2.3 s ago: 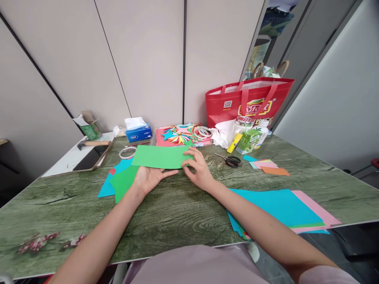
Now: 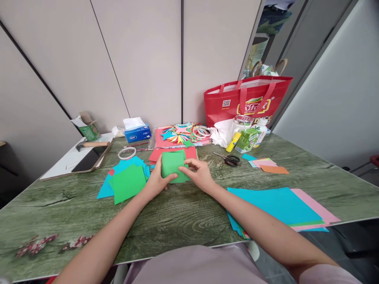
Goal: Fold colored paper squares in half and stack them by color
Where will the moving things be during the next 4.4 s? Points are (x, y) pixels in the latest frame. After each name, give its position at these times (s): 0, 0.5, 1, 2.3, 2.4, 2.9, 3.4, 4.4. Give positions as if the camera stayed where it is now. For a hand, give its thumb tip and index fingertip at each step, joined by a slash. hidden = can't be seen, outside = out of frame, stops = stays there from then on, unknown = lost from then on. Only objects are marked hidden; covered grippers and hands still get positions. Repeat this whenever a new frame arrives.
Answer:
left hand: (170, 173)/(164, 155) (172, 169)/(170, 158) (172, 169)/(168, 159) (168, 165)/(165, 159) (168, 165)/(165, 159) (168, 167)/(165, 162) (168, 167)/(166, 162) (170, 168)/(169, 161)
right hand: (180, 168)/(182, 166) (184, 164)/(185, 158) (183, 164)/(183, 162) (181, 167)/(181, 166) (181, 167)/(181, 167) (180, 170)/(181, 169) (180, 172)/(181, 169) (180, 171)/(183, 171)

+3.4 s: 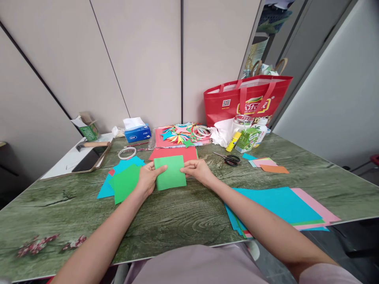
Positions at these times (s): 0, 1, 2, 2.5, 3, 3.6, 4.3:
green paper sheet: (170, 172) (171, 172) (176, 167) (175, 170) stops
left hand: (168, 167)/(166, 162) (170, 167)/(169, 161) (168, 167)/(164, 170) (167, 166)/(167, 167) (167, 165)/(162, 170) (164, 162)/(161, 168) (162, 159)/(163, 167)
right hand: (180, 172)/(181, 169) (180, 171)/(183, 171) (185, 166)/(189, 167) (184, 167)/(190, 169) stops

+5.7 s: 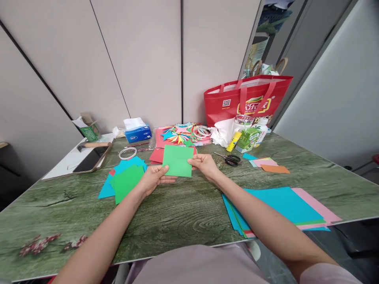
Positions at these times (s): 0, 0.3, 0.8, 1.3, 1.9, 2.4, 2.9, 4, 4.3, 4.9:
green paper sheet: (178, 161) (179, 160) (178, 161) (177, 167) (176, 164) (173, 155) (176, 162) (136, 187) (130, 186) (130, 186)
red paper sheet: (158, 155) (158, 155) (158, 155) (158, 155) (158, 155) (158, 155) (158, 155) (173, 155) (174, 156) (164, 159)
left hand: (171, 167)/(175, 170) (170, 166)/(174, 168) (168, 170)/(173, 165) (171, 177)/(179, 171) (164, 170)/(173, 166) (157, 167)/(168, 159) (164, 171)/(173, 165) (139, 159)/(139, 159) (163, 164)/(162, 170) (132, 149)/(154, 145)
right hand: (188, 161)/(191, 162) (188, 160)/(191, 161) (189, 159)/(197, 142) (180, 175)/(177, 175) (187, 165)/(186, 168) (192, 160)/(190, 152) (189, 162)/(185, 162) (190, 162)/(189, 163) unknown

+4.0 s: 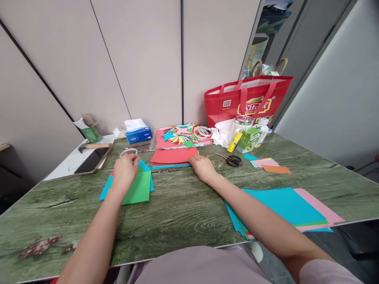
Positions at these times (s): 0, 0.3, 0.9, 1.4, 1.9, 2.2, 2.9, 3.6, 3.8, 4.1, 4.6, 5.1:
red paper sheet: (174, 155) (175, 157) (165, 160) (168, 157) (170, 164) (170, 165) (171, 168) stops
left hand: (139, 160)/(140, 160) (163, 165)/(163, 171) (133, 150)/(155, 146) (165, 161)/(156, 143) (172, 169)/(161, 149) (170, 165)/(166, 154) (171, 166)/(168, 159) stops

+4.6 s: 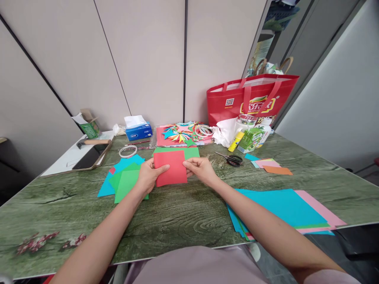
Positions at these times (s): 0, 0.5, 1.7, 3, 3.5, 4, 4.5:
left hand: (171, 166)/(168, 158) (172, 167)/(168, 159) (173, 168)/(169, 161) (171, 168)/(171, 166) (168, 163)/(168, 167) (166, 160)/(169, 160) (164, 159)/(167, 162)

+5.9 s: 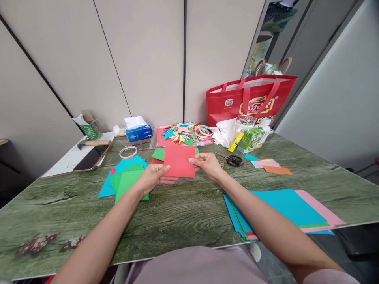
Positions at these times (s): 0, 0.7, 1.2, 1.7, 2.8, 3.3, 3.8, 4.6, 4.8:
red paper sheet: (179, 160) (180, 159) (178, 163) (178, 167) (177, 166) (184, 160) (157, 167) (142, 187) (142, 187)
green paper sheet: (159, 154) (159, 154) (159, 154) (159, 154) (159, 154) (159, 154) (180, 155) (171, 151) (171, 158)
left hand: (171, 167)/(177, 172) (172, 167)/(177, 168) (169, 168)/(172, 167) (173, 176)/(180, 172) (164, 164)/(168, 167) (163, 165)/(170, 163) (147, 156)/(151, 154) (157, 161)/(159, 164) (159, 155)/(167, 160)
right hand: (190, 160)/(191, 162) (191, 159)/(192, 160) (189, 160)/(196, 141) (181, 172)/(177, 173) (185, 163)/(186, 166) (192, 155)/(192, 158) (187, 162)/(184, 160) (194, 162)/(185, 158) (192, 163)/(183, 163)

